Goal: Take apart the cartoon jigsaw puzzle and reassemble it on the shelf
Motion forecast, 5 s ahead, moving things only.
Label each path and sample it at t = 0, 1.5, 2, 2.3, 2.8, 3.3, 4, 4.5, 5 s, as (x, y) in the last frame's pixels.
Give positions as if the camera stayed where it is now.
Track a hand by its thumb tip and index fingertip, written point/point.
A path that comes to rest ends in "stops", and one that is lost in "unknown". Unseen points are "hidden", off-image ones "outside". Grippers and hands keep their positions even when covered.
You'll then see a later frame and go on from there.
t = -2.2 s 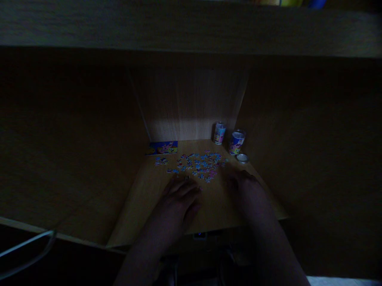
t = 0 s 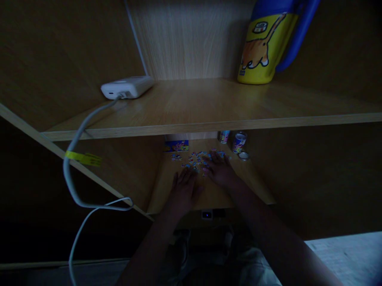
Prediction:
left hand: (201, 188)/(198, 174) (200, 170)/(201, 165) (201, 169)/(202, 164) (200, 169)/(202, 165) (200, 170)/(202, 166) (201, 171)/(203, 163) (201, 171)/(204, 162) (197, 169)/(200, 161) (199, 169)/(201, 164)
right hand: (204, 169)/(204, 158) (204, 169)/(207, 155) (216, 161)/(217, 162) (212, 164)/(211, 159) (206, 168)/(205, 159) (204, 172)/(198, 165) (203, 172)/(201, 162) (204, 171)/(199, 159) (203, 168)/(203, 162)

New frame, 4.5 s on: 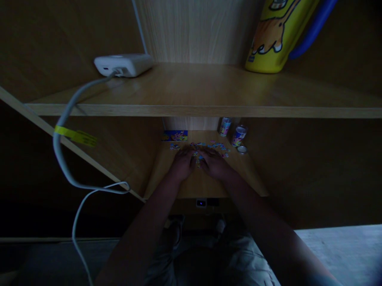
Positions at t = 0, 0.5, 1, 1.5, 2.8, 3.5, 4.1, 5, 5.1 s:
left hand: (194, 159)/(198, 152) (196, 159)/(198, 155) (200, 162)/(202, 154) (197, 159)/(197, 152) (186, 156)/(180, 149) (196, 160)/(188, 149) (185, 153)/(182, 144) (180, 160)/(177, 152) (176, 161)/(177, 155)
right hand: (201, 162)/(197, 149) (200, 158)/(201, 153) (204, 155)/(206, 148) (204, 155)/(208, 145) (212, 151)/(220, 146) (203, 146)/(209, 138) (199, 152)/(202, 142) (178, 171)/(175, 162) (181, 173)/(177, 164)

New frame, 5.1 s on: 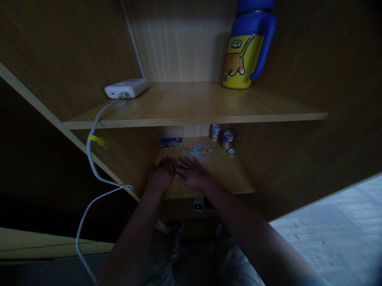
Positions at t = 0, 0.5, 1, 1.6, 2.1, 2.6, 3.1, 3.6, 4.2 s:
pile of colorful jigsaw pieces: (198, 152) (198, 152) (201, 152) (205, 155) (200, 159) (190, 159) (190, 160) (194, 159) (189, 161)
small blue multicolored jigsaw piece: hidden (178, 164) (178, 164) (176, 167) (172, 170) (161, 165) (161, 165) (161, 165) hidden
left hand: (172, 167)/(173, 161) (193, 182)/(189, 170) (204, 160)/(201, 150) (206, 156)/(204, 146) (196, 161)/(193, 153) (193, 167)/(188, 158) (189, 162)/(181, 152) (196, 162)/(195, 154) (187, 167)/(178, 157)
right hand: (176, 177)/(173, 169) (195, 175)/(199, 162) (204, 163)/(210, 151) (200, 163)/(209, 152) (200, 158)/(208, 150) (188, 150)/(194, 141) (187, 152)/(191, 145) (197, 157)/(200, 147) (188, 153)/(190, 146)

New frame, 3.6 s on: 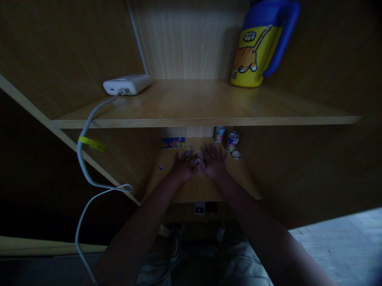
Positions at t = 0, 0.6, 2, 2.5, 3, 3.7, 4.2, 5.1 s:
left hand: (199, 164)/(198, 155) (189, 169)/(180, 157) unknown
right hand: (200, 159)/(203, 148) (190, 154)/(193, 146) (212, 167)/(215, 171) (213, 166)/(216, 171) (215, 155)/(220, 161) (218, 159)/(220, 159) (211, 163)/(208, 158) (209, 170)/(208, 162)

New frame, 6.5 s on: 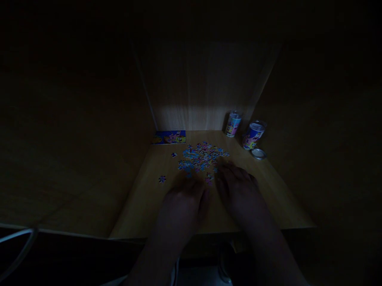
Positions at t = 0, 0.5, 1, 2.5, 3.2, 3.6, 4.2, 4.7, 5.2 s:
left hand: (204, 192)/(204, 195) (203, 194)/(208, 194) (203, 191)/(207, 186) (207, 196)/(209, 199) stops
right hand: (221, 178)/(218, 168) (210, 189)/(201, 183) (213, 185)/(208, 182) (230, 181)/(228, 165) (222, 183)/(214, 168) (223, 181)/(216, 172) stops

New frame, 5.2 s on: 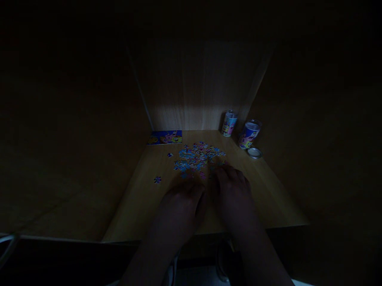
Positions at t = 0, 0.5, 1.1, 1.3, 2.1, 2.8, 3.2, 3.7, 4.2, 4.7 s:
left hand: (202, 197)/(206, 196) (202, 197)/(205, 197) (203, 196)/(206, 197) (203, 197)/(205, 197) (203, 197)/(205, 197) (209, 194)/(205, 200) (208, 194)/(204, 200) (197, 196)/(206, 188) (196, 200)/(205, 196) (195, 200)/(200, 202)
right hand: (217, 181)/(213, 173) (217, 181)/(213, 173) (215, 180)/(213, 174) (215, 180)/(212, 175) (214, 180)/(213, 176) (215, 181)/(213, 175) (216, 181)/(213, 175) (214, 180)/(213, 175) (217, 179)/(213, 173) (238, 174)/(231, 171)

